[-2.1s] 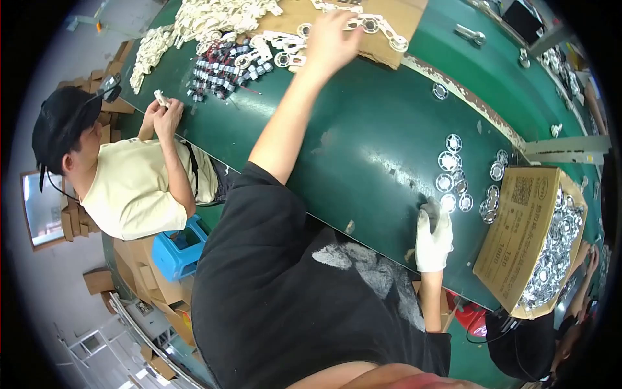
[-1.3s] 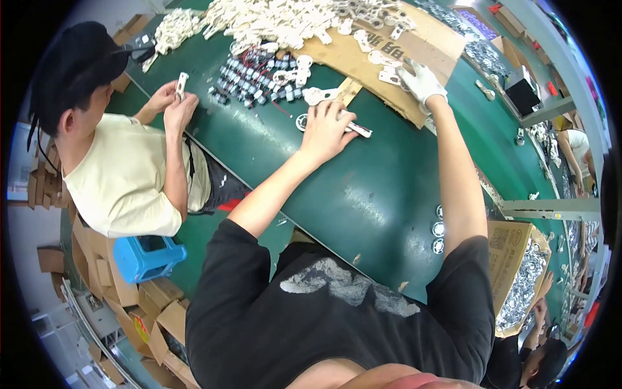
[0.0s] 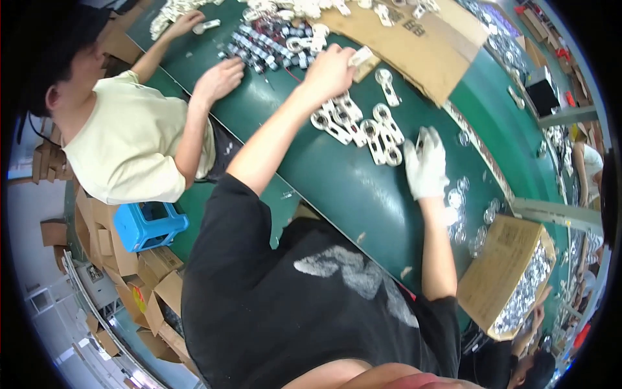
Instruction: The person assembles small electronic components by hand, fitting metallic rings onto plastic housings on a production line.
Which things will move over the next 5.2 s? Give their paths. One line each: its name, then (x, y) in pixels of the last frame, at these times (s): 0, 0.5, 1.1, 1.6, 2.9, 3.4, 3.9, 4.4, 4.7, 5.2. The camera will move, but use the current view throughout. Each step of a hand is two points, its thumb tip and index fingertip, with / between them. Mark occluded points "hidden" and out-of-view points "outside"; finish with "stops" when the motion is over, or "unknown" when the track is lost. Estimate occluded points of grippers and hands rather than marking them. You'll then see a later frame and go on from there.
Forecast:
large bunch of white fan housings: outside outside outside (387, 3) (419, 67) (404, 47) (403, 64) (399, 93) (387, 105) (387, 105)
white plastic fan housing: (358, 57) (341, 2) outside outside outside outside hidden hidden hidden hidden
left hand: (353, 68)/(352, 54) outside (354, 63)/(360, 57) (361, 65)/(366, 59) (355, 69)/(360, 61) (361, 42)/(360, 24) (398, 40)/(399, 22) (394, 72)/(409, 63) (371, 33)/(375, 30) (360, 32)/(371, 13)
right hand: (408, 144)/(423, 131) (409, 143)/(422, 123) outside outside outside (413, 22)/(420, 21) (409, 49)/(418, 44) (409, 45)/(412, 32) (416, 72)/(414, 71) (465, 126)/(472, 120)

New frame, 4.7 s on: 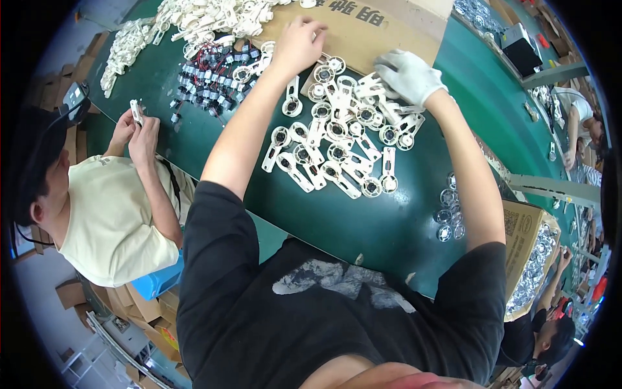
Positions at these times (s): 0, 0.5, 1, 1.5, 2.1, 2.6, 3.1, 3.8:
white plastic fan housing: hidden (436, 105) (426, 131) (427, 119) (481, 195) (468, 206) (466, 207) (442, 219)
chrome ring grille: hidden hidden hidden hidden (451, 194) (441, 205) (432, 187) (441, 215)
left hand: (322, 34)/(325, 29) (310, 34)/(317, 9) (299, 50)/(296, 35) (378, 204)/(387, 195) (439, 219)/(455, 208) (422, 216)/(436, 204) (434, 202)/(435, 177) (429, 220)/(451, 207)
right hand: (381, 67)/(379, 64) (446, 109)/(452, 99) (427, 140)/(424, 116) (424, 126)/(428, 116) (478, 200)/(488, 187) (464, 210)/(472, 199) (463, 213)/(470, 198) (437, 222)/(449, 211)

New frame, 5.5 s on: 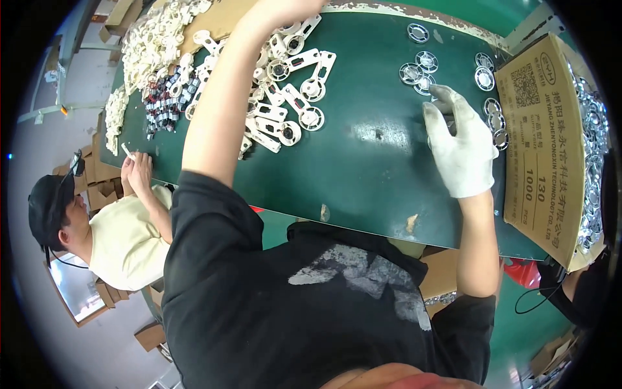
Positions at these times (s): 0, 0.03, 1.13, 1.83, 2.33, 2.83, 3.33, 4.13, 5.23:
white plastic fan housing: (302, 33) (302, 33) (476, 71) (420, 126) (421, 137) (415, 150) (409, 120) hidden hidden
chrome ring grille: hidden hidden (438, 140) (402, 114) (400, 125) (399, 150) (397, 114) hidden hidden
white plastic fan housing: hidden hidden hidden hidden hidden hidden hidden (381, 105) (422, 123)
left hand: outside (327, 6)/(328, 8) (437, 155)/(446, 121) (399, 137)/(398, 116) (397, 152)/(409, 104) (394, 170)/(416, 123) (397, 121)/(407, 104) (380, 114)/(386, 88) (406, 136)/(400, 76)
right hand: (428, 110)/(433, 90) (430, 110)/(435, 91) (472, 88)/(482, 79) (412, 137)/(418, 127) (411, 149)/(415, 131) (394, 157)/(400, 153) (392, 135)/(403, 116) (413, 118)/(400, 90) (414, 131)/(418, 112)

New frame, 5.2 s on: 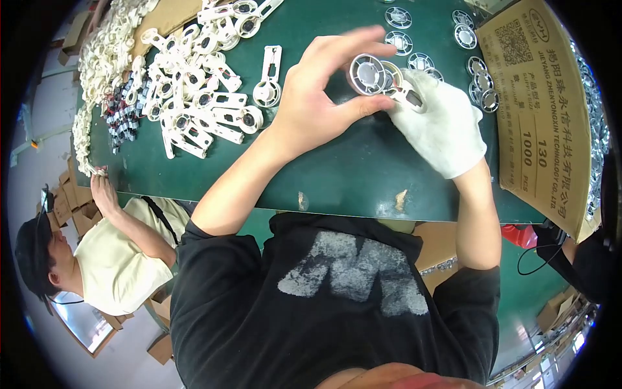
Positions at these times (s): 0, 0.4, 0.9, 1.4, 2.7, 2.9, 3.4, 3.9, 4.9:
white plastic fan housing: (399, 88) (396, 103) (397, 103) (396, 105) hidden hidden hidden hidden hidden
chrome ring grille: (368, 74) (378, 95) (378, 92) (377, 94) hidden hidden hidden hidden hidden
white plastic fan housing: (258, 16) (258, 16) (258, 16) (258, 16) (261, 17) (343, 49) (469, 40) (412, 61) (372, 94)
chrome ring grille: hidden hidden hidden hidden hidden hidden (427, 81) (351, 109) (361, 89)
left hand: (384, 104)/(368, 35) (389, 118)/(378, 67) (380, 113)/(378, 64) (378, 118)/(380, 64) (247, 29)/(235, 16) (315, 54)/(317, 27) (417, 91)/(439, 63) (372, 126)/(341, 93) (370, 113)/(363, 65)
right hand: (392, 98)/(394, 76) (385, 110)/(386, 90) (387, 115)/(390, 88) (388, 118)/(384, 94) (387, 91)/(389, 60) (388, 72)/(376, 39) (454, 45)/(459, 36) (411, 70)/(423, 52) (380, 109)/(388, 87)

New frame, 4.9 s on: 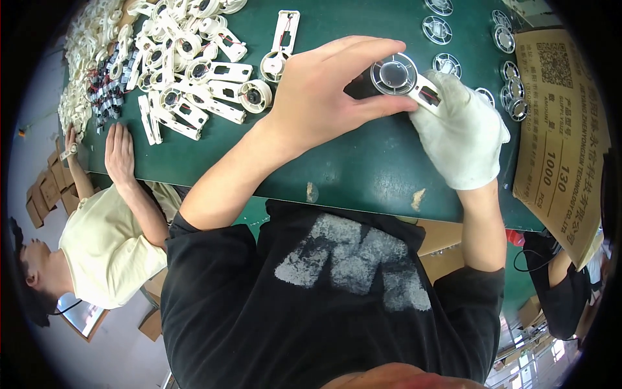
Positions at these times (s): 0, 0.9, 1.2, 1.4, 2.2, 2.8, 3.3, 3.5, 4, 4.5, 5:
white plastic fan housing: hidden hidden hidden hidden (492, 46) (422, 90) (427, 97) (425, 101) (428, 101) (422, 93) hidden
chrome ring grille: (446, 67) (446, 67) (446, 67) (446, 67) (425, 77) (410, 81) (410, 87) (406, 95) (412, 91) (407, 92) hidden
left hand: (399, 103)/(401, 49) (395, 85)/(411, 68) unknown
right hand: (408, 99)/(420, 76) (382, 99)/(395, 82) (416, 81)/(417, 57) (413, 84)/(413, 66) (483, 47)/(492, 37) (421, 92)/(428, 91) (416, 91)/(419, 82) (414, 93)/(414, 86) (412, 109)/(420, 81) (399, 104)/(404, 84) (443, 66)/(455, 39)

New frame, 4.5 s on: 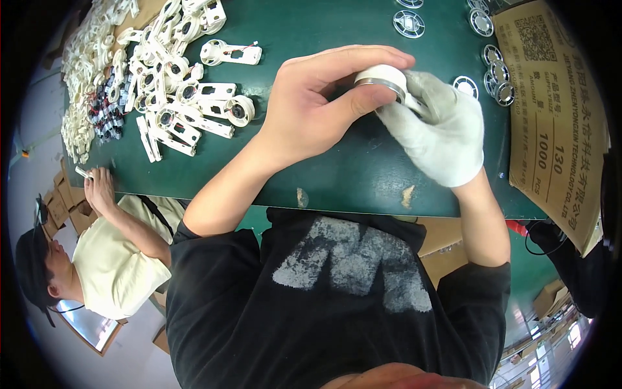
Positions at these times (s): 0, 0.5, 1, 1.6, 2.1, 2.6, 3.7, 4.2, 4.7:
white plastic fan housing: (229, 53) (229, 53) (228, 53) (488, 41) (419, 90) (413, 95) (406, 92) (385, 32) hidden
chrome ring grille: (409, 23) (409, 23) (409, 23) (402, 31) (402, 80) (398, 86) (397, 83) (359, 18) hidden
left hand: (388, 95)/(400, 58) outside (221, 65)/(218, 36) (413, 47)/(403, 10) (395, 105)/(412, 56) (389, 109)/(412, 68) (396, 110)/(417, 53) (364, 5)/(364, 4) outside
right hand: (372, 103)/(378, 82) (414, 58)/(423, 28) (389, 80)/(387, 58) (456, 30)/(477, 22) (407, 91)/(402, 77) (399, 101)/(399, 86) (382, 96)/(376, 87) (405, 65)/(430, 30) (398, 74)/(397, 50)

